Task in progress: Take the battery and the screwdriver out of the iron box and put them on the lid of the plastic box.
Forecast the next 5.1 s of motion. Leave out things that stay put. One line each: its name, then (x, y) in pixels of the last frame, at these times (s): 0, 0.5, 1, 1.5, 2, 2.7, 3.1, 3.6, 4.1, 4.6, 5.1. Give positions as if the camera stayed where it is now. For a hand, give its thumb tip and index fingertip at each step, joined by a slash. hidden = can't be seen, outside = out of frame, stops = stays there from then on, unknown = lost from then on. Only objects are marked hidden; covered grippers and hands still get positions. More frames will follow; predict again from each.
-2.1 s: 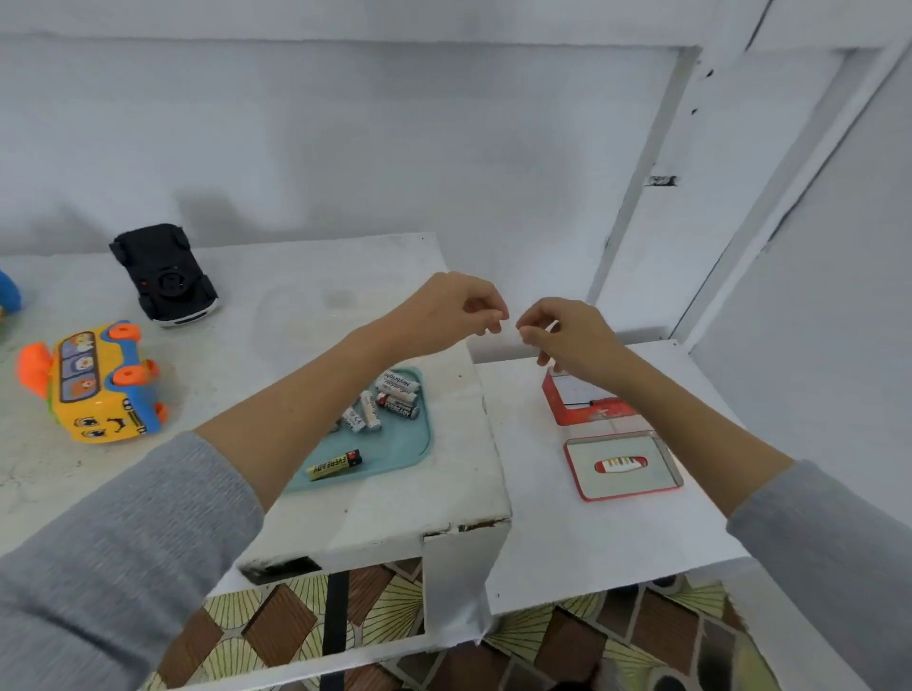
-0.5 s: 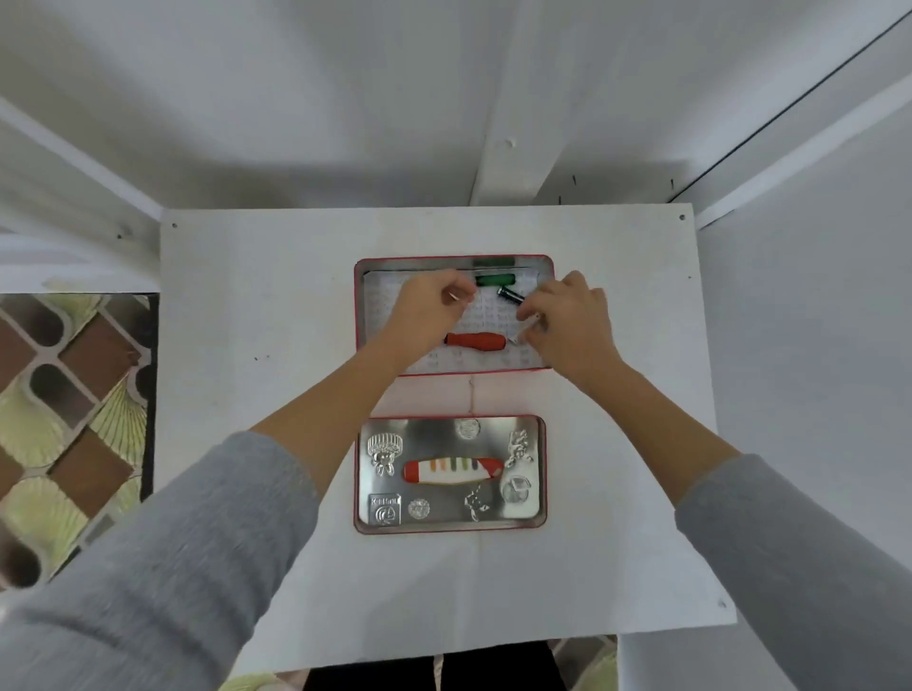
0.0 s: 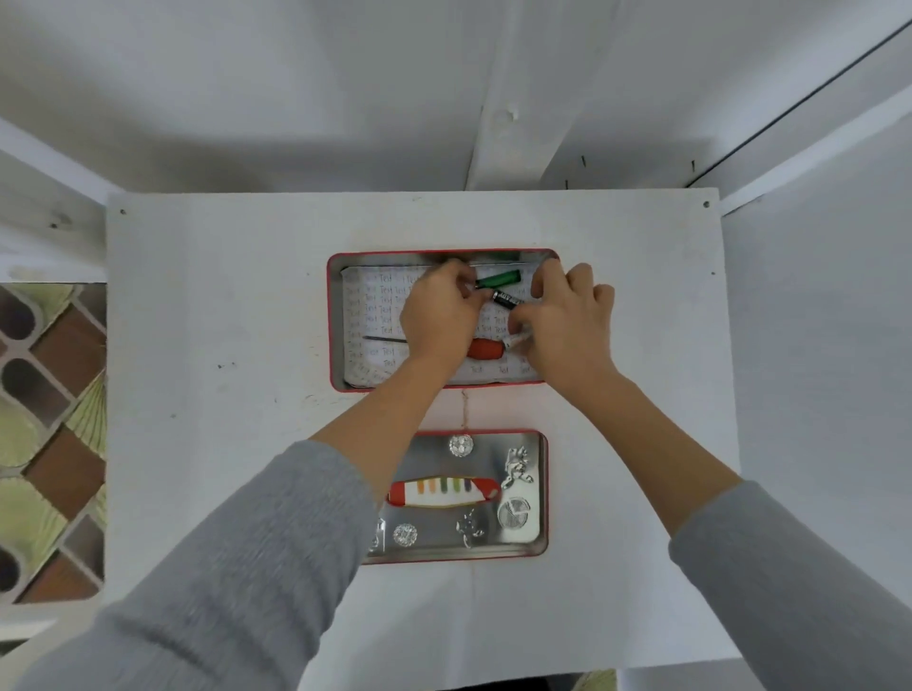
green battery: (499, 279) (445, 262) (480, 316) (384, 267) (285, 261) hidden hidden hidden hidden hidden hidden
black battery: (506, 301) (506, 301) (499, 340) (440, 265) (349, 245) hidden hidden hidden hidden hidden hidden
white battery: (519, 341) (569, 290) (584, 310) (521, 331) (467, 330) hidden hidden hidden hidden hidden hidden
left hand: (487, 284)/(474, 276) (433, 274)/(419, 259) (480, 334)/(496, 320) (425, 273)/(424, 262) (329, 259)/(328, 251) unknown
right hand: (527, 360)/(525, 344) (562, 285)/(562, 272) (563, 318)/(560, 301) (489, 331)/(491, 329) (448, 338)/(454, 325) unknown

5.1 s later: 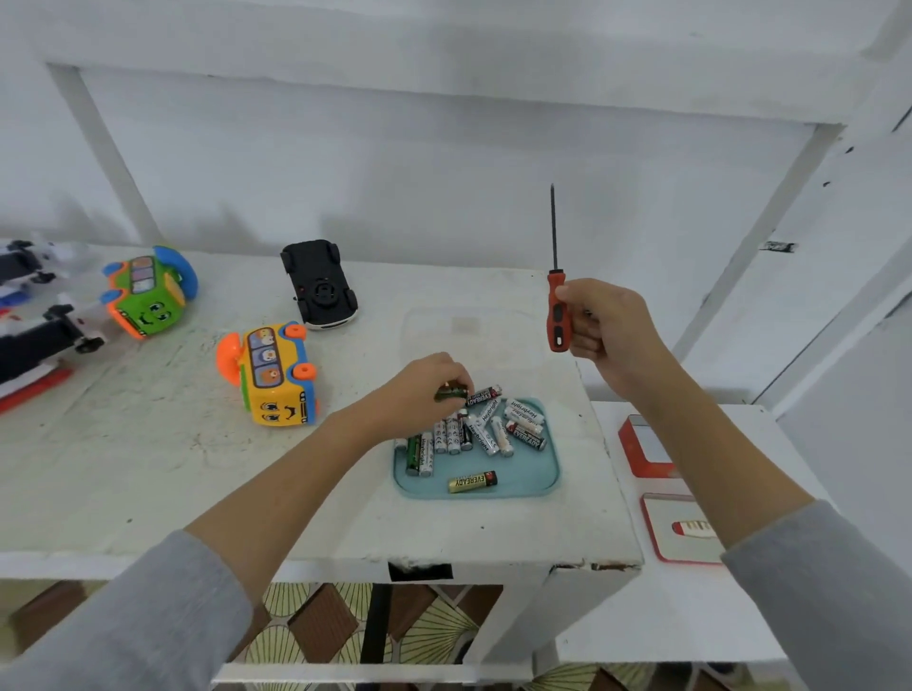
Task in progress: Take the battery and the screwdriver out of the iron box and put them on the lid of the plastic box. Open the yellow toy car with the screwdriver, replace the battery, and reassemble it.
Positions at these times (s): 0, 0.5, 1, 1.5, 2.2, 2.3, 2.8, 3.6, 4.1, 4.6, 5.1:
red-handled screwdriver: (556, 271) (508, 298) (444, 313) (402, 308) (371, 294) (371, 292) (349, 318) (249, 321) (248, 333) (250, 321) (245, 365)
green battery: (450, 392) (432, 403) stops
white battery: hidden hidden (516, 379) (488, 407) hidden hidden hidden hidden hidden hidden hidden
yellow toy bus with blue base: (272, 375) (272, 375) (272, 375) (272, 375) (272, 375) (284, 366) (258, 359) (246, 345) (246, 358) (238, 352) (213, 345)
yellow battery cover: hidden hidden hidden hidden hidden hidden hidden (211, 319) (210, 332) (204, 327) (183, 323)
left hand: (461, 396)/(473, 389) (459, 342)/(465, 339) (458, 371)/(461, 368) (410, 359)/(412, 357) (353, 375)/(343, 340) (330, 371)/(302, 326) (267, 365)/(238, 344) (217, 375)/(188, 325) (216, 391)/(180, 319) (216, 383)/(169, 312) (211, 384)/(148, 311)
right hand: (556, 294)/(579, 309) (511, 320)/(519, 329) (486, 347)/(488, 346) (488, 353)/(482, 356) (363, 306)/(348, 320) (364, 301)/(353, 312) (326, 335)/(315, 333) (230, 337)/(210, 295) (231, 347)/(217, 311) (232, 325)/(213, 300) (259, 365)/(258, 374)

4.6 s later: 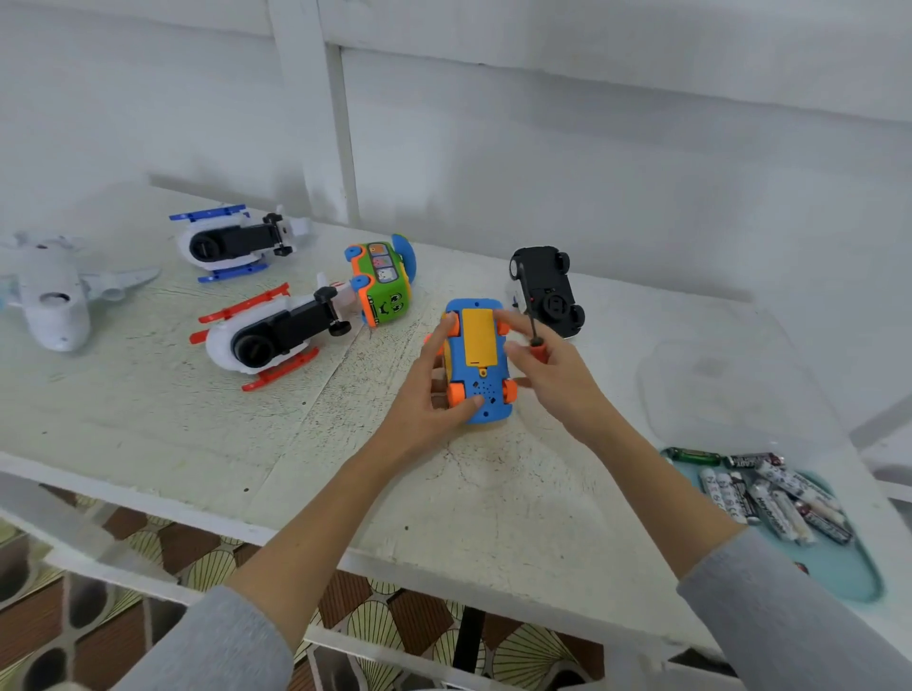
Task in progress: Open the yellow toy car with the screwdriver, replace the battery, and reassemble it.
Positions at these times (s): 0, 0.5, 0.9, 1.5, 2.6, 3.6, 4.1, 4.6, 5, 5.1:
red-handled screwdriver: (536, 341) (531, 389) (526, 394) (535, 389) (530, 371) (536, 371) stops
yellow toy bus with blue base: (477, 360) (447, 347) stops
yellow battery cover: (480, 338) (454, 328) (457, 330) (463, 334) (457, 331) (461, 335) stops
left hand: (481, 397)/(456, 319) (466, 394)/(427, 313) (464, 396)/(430, 318) (465, 394)/(445, 322) (458, 388)/(433, 317) (463, 392)/(442, 321) stops
right hand: (507, 339)/(491, 310) (535, 389)/(532, 397) (529, 395)/(525, 401) (551, 373)/(533, 377) (532, 375)/(530, 346) (554, 344)/(551, 357) (550, 367)/(553, 370) (549, 384)/(540, 368) (547, 379)/(541, 373) (545, 370)/(538, 373)

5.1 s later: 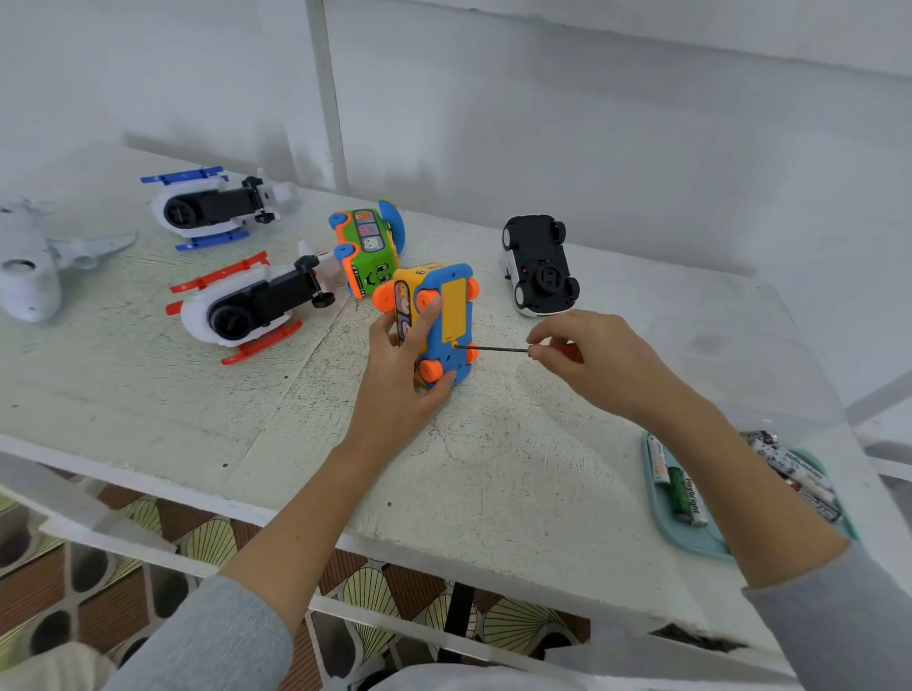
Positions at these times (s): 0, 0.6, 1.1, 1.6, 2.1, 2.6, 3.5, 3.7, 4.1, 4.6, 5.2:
red-handled screwdriver: (526, 349) (526, 355) (527, 355) (525, 352) (522, 356) (520, 356) (540, 361) (532, 363) (528, 362) (508, 357) (499, 356)
yellow battery cover: (453, 309) (454, 311) (455, 311) (455, 310) (454, 310) (453, 310) (440, 295) (442, 298) (450, 301) (439, 292) (436, 288)
left hand: (449, 368)/(431, 293) (448, 368)/(433, 296) (450, 367)/(433, 294) (451, 369)/(438, 296) (450, 368)/(433, 295) (452, 369)/(434, 294) (463, 358)/(420, 289) (465, 359)/(418, 290) (474, 360)/(423, 288) (465, 351)/(419, 283) (461, 344)/(411, 279)
right hand: (534, 344)/(527, 347) (536, 348)/(524, 348) (534, 356)/(521, 348) (537, 346)/(520, 342) (529, 362)/(514, 350) (526, 363)/(507, 346) (558, 371)/(529, 351) (546, 370)/(519, 352) (545, 367)/(515, 354) (523, 367)/(507, 359) (511, 370)/(499, 363)

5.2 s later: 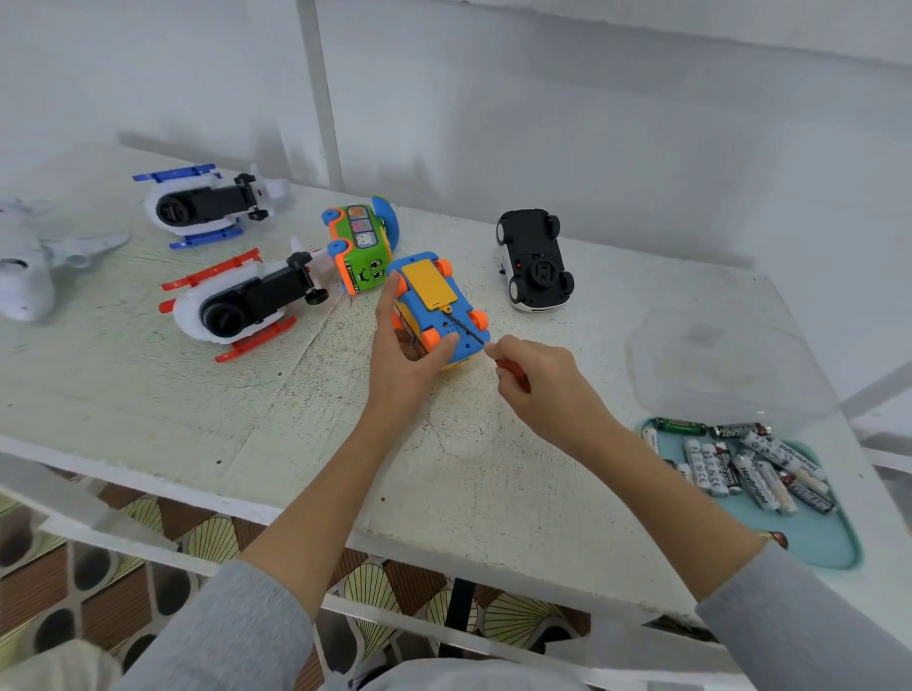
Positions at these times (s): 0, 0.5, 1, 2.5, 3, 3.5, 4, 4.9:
red-handled screwdriver: (492, 350) (507, 347) (494, 327) (677, 452) (808, 309) (880, 315) (905, 316) (888, 341)
yellow toy bus with blue base: (437, 309) (435, 309) (445, 312) (531, 281) (672, 293) (731, 304) (756, 309) (750, 270)
yellow battery cover: (429, 284) (425, 285) (440, 286) (524, 429) stops
green battery: hidden hidden hidden (554, 260) (708, 278) (775, 288) (806, 299) (796, 397)
white battery: hidden hidden hidden (523, 256) (651, 266) (704, 275) (731, 283) (729, 262)
left hand: (454, 339)/(403, 275) (449, 338)/(394, 275) (454, 339)/(416, 268) (525, 324)/(528, 234) (652, 338)/(673, 237) (706, 346)/(740, 247) (719, 344)/(782, 255) (702, 297)/(785, 239)
right hand: (504, 364)/(492, 357) (513, 352)/(497, 340) (498, 328)/(455, 286) (677, 459)/(621, 428) (808, 310)/(773, 277) (883, 316)/(846, 284) (909, 312)/(865, 284) (875, 332)/(848, 315)

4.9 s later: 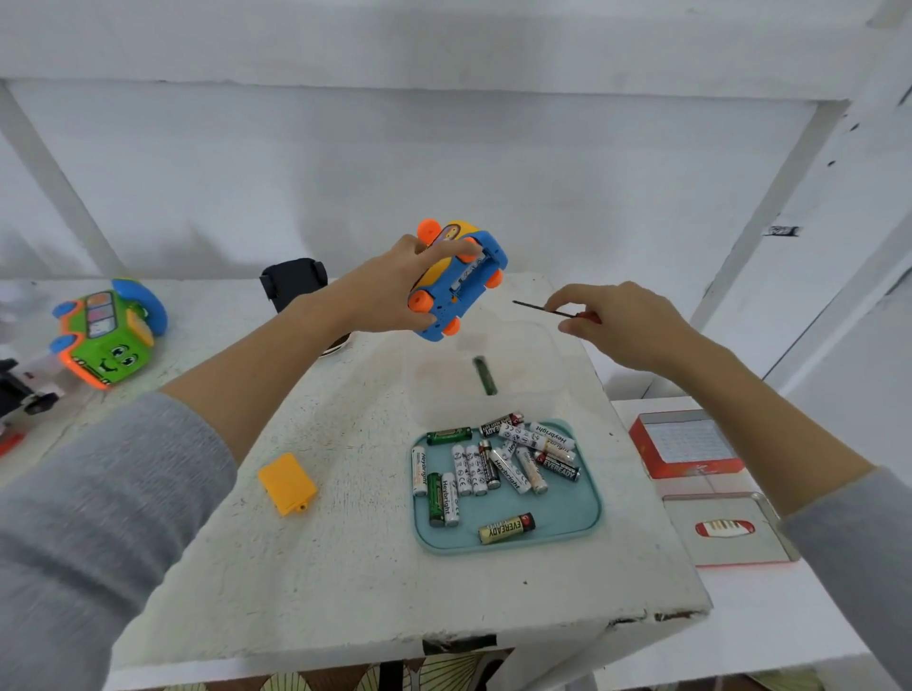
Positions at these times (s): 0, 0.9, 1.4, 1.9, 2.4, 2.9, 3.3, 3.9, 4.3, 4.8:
red-handled screwdriver: (573, 316) (502, 301) (543, 270) (553, 276) (554, 307) (441, 359) (274, 533) (259, 578) (252, 565) (252, 565)
yellow toy bus with blue base: (457, 279) (460, 261) (469, 278) (475, 284) (475, 277) (362, 273) (272, 325) (278, 370) (316, 381) (316, 382)
white battery: (467, 274) (462, 240) (479, 263) (486, 278) (462, 386) stops
left hand: (431, 312)/(471, 248) (459, 297)/(451, 217) (455, 315)/(474, 242) (450, 318)/(490, 253) (446, 314)/(492, 252) (365, 315)/(345, 231) (286, 370)/(232, 291) (291, 409)/(242, 333) (325, 419)/(283, 342) (324, 421)/(285, 346)
right hand: (559, 311)/(544, 301) (511, 315)/(488, 285) (546, 272)/(518, 248) (552, 274)/(526, 256) (549, 303)/(527, 292) (471, 360)/(440, 340) (353, 504)/(336, 493) (364, 521)/(338, 498) (453, 501)/(439, 470) (444, 519)/(442, 465)

